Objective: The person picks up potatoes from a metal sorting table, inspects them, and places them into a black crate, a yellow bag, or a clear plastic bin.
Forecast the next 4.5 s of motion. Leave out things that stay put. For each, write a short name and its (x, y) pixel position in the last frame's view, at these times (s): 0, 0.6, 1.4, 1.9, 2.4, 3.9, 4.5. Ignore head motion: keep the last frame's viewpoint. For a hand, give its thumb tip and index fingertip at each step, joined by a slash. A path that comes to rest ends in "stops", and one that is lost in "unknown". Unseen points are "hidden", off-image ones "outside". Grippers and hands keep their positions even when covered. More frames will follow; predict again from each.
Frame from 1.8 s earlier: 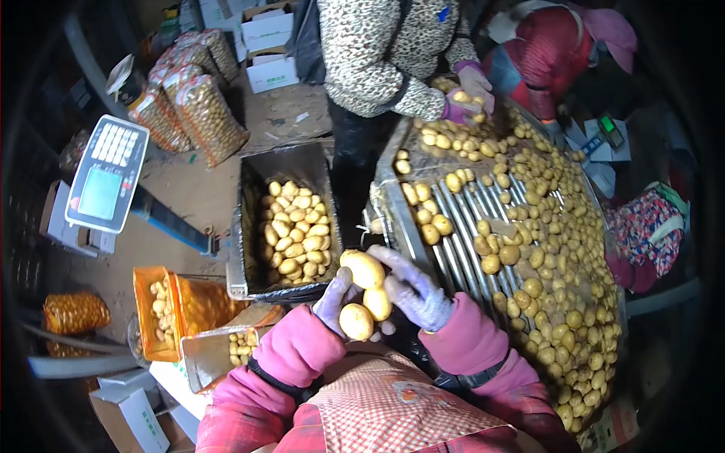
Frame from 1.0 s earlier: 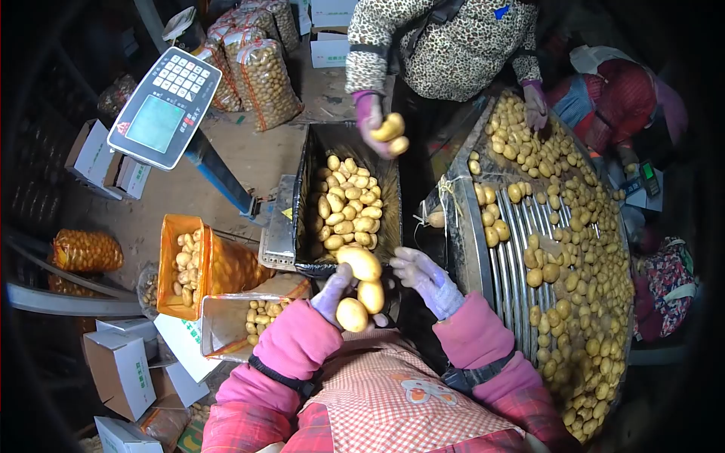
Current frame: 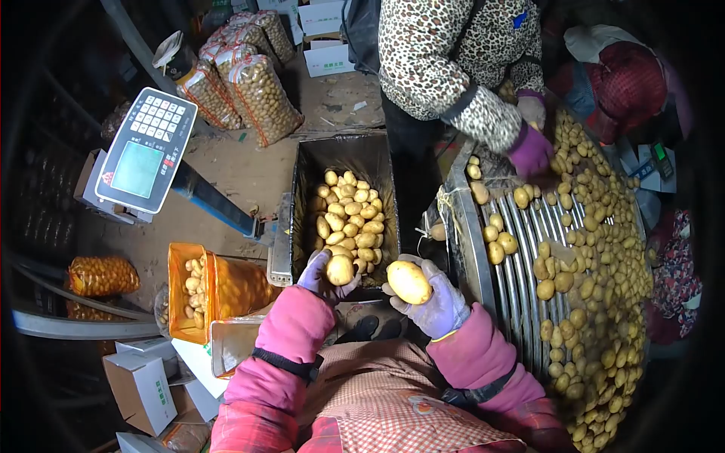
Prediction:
large oval yellow potato: (409, 282) (332, 302) (210, 342) hidden hidden hidden hidden
left hand: (324, 249)/(343, 248) (310, 288)/(338, 285) (194, 339)/(214, 336) (292, 262)/(301, 254) (520, 288)/(524, 273) (510, 279)/(508, 243) (513, 272)/(506, 235)
right hand: (436, 266)/(404, 259) (406, 278)/(391, 274) (387, 288)/(379, 294) (478, 284)/(466, 266) (563, 288)/(574, 276) (548, 271)/(560, 262) (590, 245)/(604, 240)

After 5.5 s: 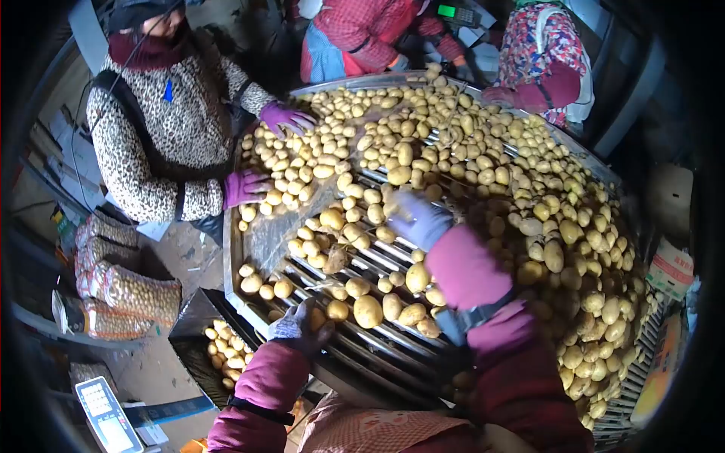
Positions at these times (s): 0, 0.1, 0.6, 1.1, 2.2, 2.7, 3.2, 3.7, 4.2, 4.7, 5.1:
pale oval potato: hidden hidden hidden hidden hidden hidden (427, 306) (384, 295) (257, 402) (221, 448) outside
small pale oblong potato: hidden hidden hidden hidden hidden hidden hidden hidden (263, 419) outside outside
dried brown leaf: hidden hidden hidden hidden hidden hidden hidden hidden (283, 403) (226, 433) outside
left hand: (333, 328)/(310, 300) (333, 329)/(309, 301) (332, 331)/(313, 306) (331, 329)/(311, 302) (325, 329)/(309, 304) (360, 359)/(352, 336) (295, 383)/(315, 367) (289, 403)/(314, 381) (228, 394)/(244, 383) (209, 450)/(210, 436) outside
right hand: (386, 225)/(391, 210) (407, 216)/(416, 208) (389, 159)/(402, 138) (390, 215)/(389, 194) (397, 263)/(396, 244) (431, 296)/(429, 284) (418, 317)/(420, 290) (372, 313)/(369, 289) (325, 375)/(319, 350) (337, 390)/(322, 360) (344, 377)/(323, 352)

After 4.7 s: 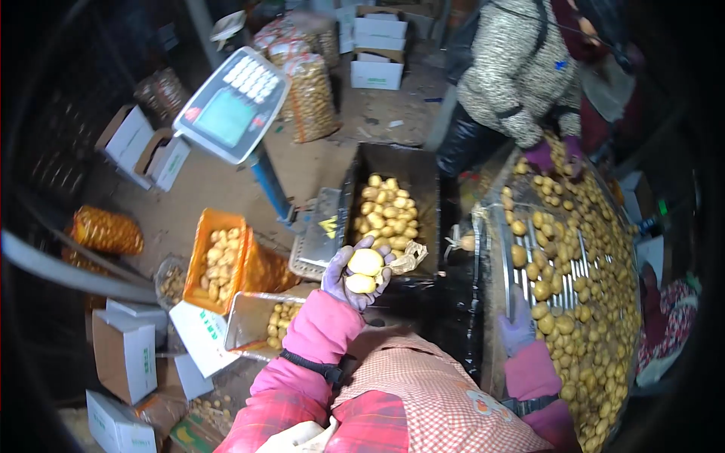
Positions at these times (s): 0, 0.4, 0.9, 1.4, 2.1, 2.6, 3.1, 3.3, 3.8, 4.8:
pale oval potato: (365, 262) (266, 326) (265, 329) hidden hidden hidden hidden hidden hidden hidden
small pale oblong potato: (360, 283) (270, 343) (268, 342) hidden hidden hidden hidden hidden hidden hidden
dried brown leaf: (408, 258) (296, 321) hidden hidden hidden hidden hidden hidden hidden hidden
large round yellow potato: (540, 291) (540, 291) (540, 291) (540, 291) (487, 284) (467, 302) (458, 312) (450, 329) (393, 315) hidden
large lumpy yellow potato: (518, 256) (518, 256) (518, 256) (518, 256) (518, 256) (543, 249) (497, 269) (496, 283) (404, 272) hidden
left hand: (345, 249)/(368, 241) (248, 317)/(265, 309) (250, 326)/(256, 323) (353, 258)/(354, 248) (524, 249)/(537, 261) (490, 253)/(513, 266) (477, 254)/(504, 281) (471, 267)/(498, 296) (378, 262)/(420, 278) (206, 287)/(224, 282)
right hand: (500, 316)/(518, 288) (504, 314)/(517, 285) (504, 314)/(520, 286) (515, 306)/(522, 292) (539, 254)/(538, 241) (552, 249)/(536, 240) (516, 272)/(509, 254) (510, 270)/(492, 260) (487, 277)/(469, 273) (471, 287)/(459, 286)

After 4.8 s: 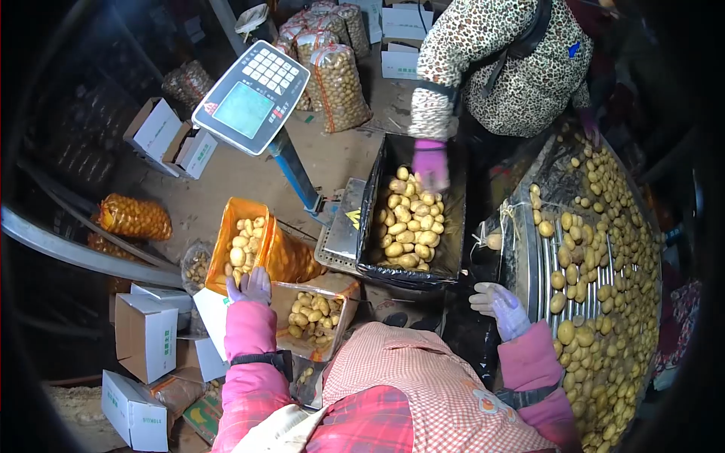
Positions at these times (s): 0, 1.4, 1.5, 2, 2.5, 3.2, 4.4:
large plump yellow potato: hidden (600, 300) (592, 301) (569, 288) (541, 281) (443, 264) hidden
round pale yellow potato: hidden hidden hidden hidden (585, 290) (466, 281) hidden
left hand: (227, 275)/(245, 270) (570, 311)/(573, 308) (583, 296)/(581, 294) (559, 275)/(572, 289) (536, 260)/(562, 284) (430, 240)/(472, 255) (284, 265)/(299, 266)
right hand: (491, 289)/(479, 288) (605, 303)/(602, 290) (607, 300)/(599, 286) (558, 321)/(566, 299) (599, 295)/(591, 271) (502, 295)/(510, 265) (521, 305)/(513, 291)

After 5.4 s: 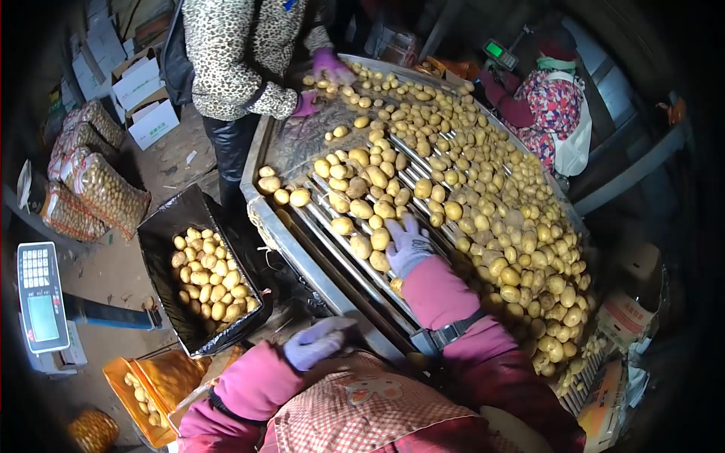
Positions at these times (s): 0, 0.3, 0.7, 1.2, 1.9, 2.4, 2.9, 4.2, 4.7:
long yellow potato: hidden hidden hidden hidden hidden (327, 204) (313, 195) (310, 211) (225, 320)
rough blemished potato: hidden hidden hidden hidden hidden hidden (337, 209) (340, 236) (256, 349)
smooth oval yellow potato: hidden hidden hidden hidden hidden hidden hidden (355, 204) (257, 316)
left hand: (336, 340)/(352, 323) (374, 345)/(387, 326) (382, 322)/(392, 302) (353, 267)/(359, 246) (363, 264)/(367, 250) (305, 194)/(338, 195) (300, 181)/(332, 184) (288, 199)/(336, 197) (205, 320)/(249, 287)
right hand: (392, 247)/(389, 222) (440, 273)/(440, 248) (372, 265)/(379, 232) (425, 207)/(436, 189) (370, 176)/(379, 168) (358, 192)/(345, 173) (421, 196)/(427, 179) (370, 196)/(358, 191) (293, 272)/(275, 264)

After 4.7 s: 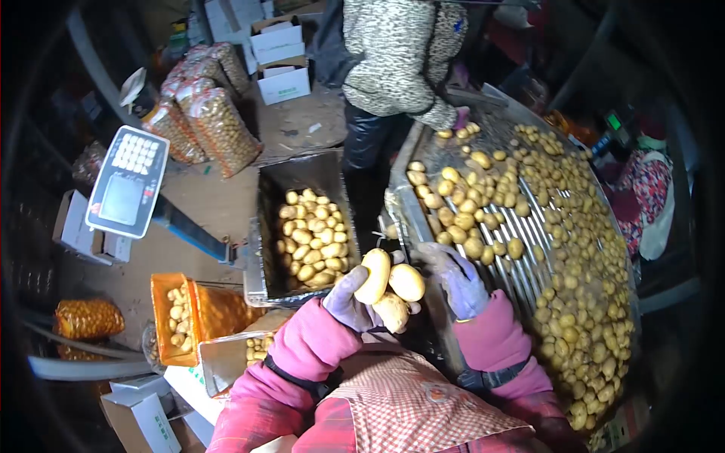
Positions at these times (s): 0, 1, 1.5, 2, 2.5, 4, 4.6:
long yellow potato: (373, 275) (346, 311) (352, 313) (349, 320) (349, 322) (281, 295) (280, 256)
rough blemished potato: (391, 311) (317, 334) (280, 317) (230, 361) (182, 349) hidden hidden
smooth oval yellow potato: (407, 282) (368, 300) (373, 301) (367, 309) (366, 310) (298, 311) hidden
left hand: (358, 268)/(404, 255) (309, 322)/(320, 297) (258, 321)/(276, 300) (213, 359)/(232, 357) (175, 359)/(175, 348) (264, 284)/(296, 281) (279, 258)/(280, 241)
right hand: (440, 258)/(423, 246) (387, 280)/(344, 290) (390, 278)/(348, 291) (380, 288)/(347, 298) (377, 289)/(347, 299) (397, 294)/(388, 286) (395, 300)/(386, 290)

